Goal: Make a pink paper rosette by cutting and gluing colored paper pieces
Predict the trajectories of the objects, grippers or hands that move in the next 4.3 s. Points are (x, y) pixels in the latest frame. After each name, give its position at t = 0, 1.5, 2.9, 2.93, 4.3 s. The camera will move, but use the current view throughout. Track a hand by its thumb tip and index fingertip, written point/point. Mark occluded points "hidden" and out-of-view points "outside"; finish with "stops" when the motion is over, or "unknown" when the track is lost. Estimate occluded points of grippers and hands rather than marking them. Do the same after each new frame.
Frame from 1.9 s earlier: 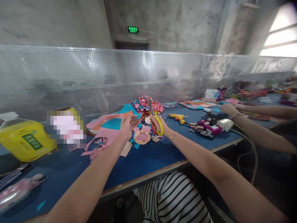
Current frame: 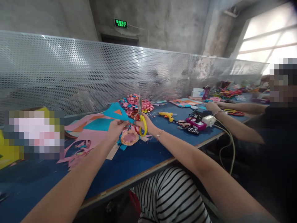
yellow-handled scissors: (141, 116) (137, 125) stops
blue paper strip: (130, 121) (122, 123) (123, 124) (123, 124) (102, 110)
left hand: (131, 121)/(127, 123) (121, 115)/(121, 117) (122, 115)/(121, 118) (122, 115)/(121, 118) (113, 112)/(111, 115)
right hand: (131, 122)/(136, 117) (131, 128)/(135, 125) stops

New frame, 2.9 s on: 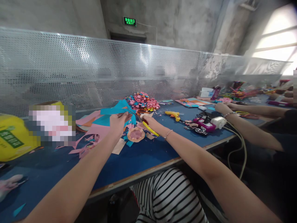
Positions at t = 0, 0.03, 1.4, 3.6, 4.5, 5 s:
yellow-handled scissors: (143, 122) (143, 122) (143, 123) (149, 122) (149, 112) (158, 115)
blue paper strip: (129, 120) (129, 120) (111, 106) (113, 108) (143, 121) (149, 126)
left hand: (130, 112)/(129, 115) (130, 112)/(128, 115) (121, 108)/(119, 111) (120, 112)/(118, 116) (138, 121)/(136, 118) (125, 126)/(121, 129)
right hand: (139, 124)/(141, 122) (139, 124)/(141, 122) (139, 126)/(141, 123) (148, 124)/(150, 119) (142, 119)/(147, 114) (159, 118)/(159, 115)

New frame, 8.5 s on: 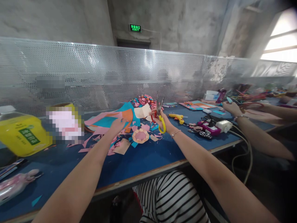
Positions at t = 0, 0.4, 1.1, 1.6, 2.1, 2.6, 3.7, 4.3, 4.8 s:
yellow-handled scissors: (160, 116) (155, 117) (153, 118) stops
beige paper sheet: (142, 111) (137, 114) (130, 108) (132, 109) (135, 109) (135, 109) (135, 109) (135, 109) (137, 111)
right hand: (153, 118)/(151, 112) (150, 121)/(148, 115) (149, 121)/(150, 115) (146, 123)/(149, 118) (147, 120)/(148, 118) (147, 120)/(149, 118) (148, 120)/(150, 120) stops

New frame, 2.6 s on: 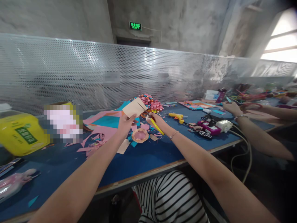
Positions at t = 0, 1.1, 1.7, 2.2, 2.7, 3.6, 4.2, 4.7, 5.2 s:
beige paper sheet: (134, 108) (134, 108) (134, 109) (137, 110) (137, 110) (138, 112) (138, 112) (140, 114) (139, 114)
left hand: (138, 114)/(137, 115) (137, 113)/(137, 114) (137, 114)/(136, 116) (139, 116)/(138, 119) (139, 116)/(138, 119) (141, 118)/(139, 123) (140, 118)/(138, 123) stops

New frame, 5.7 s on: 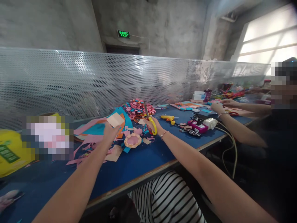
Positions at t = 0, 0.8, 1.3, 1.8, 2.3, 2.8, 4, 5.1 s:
yellow-handled scissors: (149, 117) (158, 114) (154, 120) (155, 117) (162, 111) (150, 120) (141, 123) (140, 127)
blue paper strip: (145, 132) (145, 132) (145, 132) (145, 132) (156, 123) (158, 135) (159, 141) (159, 141)
beige paper sheet: (115, 120) (108, 132) stops
narrow beige paper strip: hidden hidden hidden hidden hidden hidden (133, 124) (121, 121)
left hand: (121, 124)/(113, 119) (128, 133)/(131, 133) (129, 134)/(133, 135) (128, 135)/(133, 134) (127, 135)/(131, 132) unknown
right hand: (143, 120)/(145, 121) (153, 116)/(153, 116) (155, 123)/(155, 119) (155, 119)/(156, 117) (156, 117)/(158, 115) (152, 122)/(149, 120) (137, 128)/(138, 125) (138, 131)/(139, 126)

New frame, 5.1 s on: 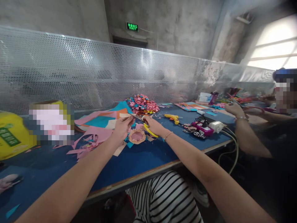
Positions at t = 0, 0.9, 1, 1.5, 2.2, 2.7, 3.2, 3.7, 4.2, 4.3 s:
left hand: (135, 116)/(133, 117) (135, 117)/(133, 116) (135, 117)/(133, 116) (131, 114)/(128, 116) (130, 116)/(129, 117) (131, 118)/(131, 119) (130, 118)/(130, 118) (129, 117)/(130, 118) (124, 114)/(125, 117) (124, 115)/(125, 117)
right hand: (141, 127)/(142, 121) (142, 126)/(142, 122) (142, 126)/(142, 122) (142, 126)/(143, 122) (144, 128)/(146, 120) (144, 128)/(145, 121) (144, 128)/(145, 122) (144, 127)/(146, 124) (147, 126)/(150, 120) (148, 125)/(150, 120)

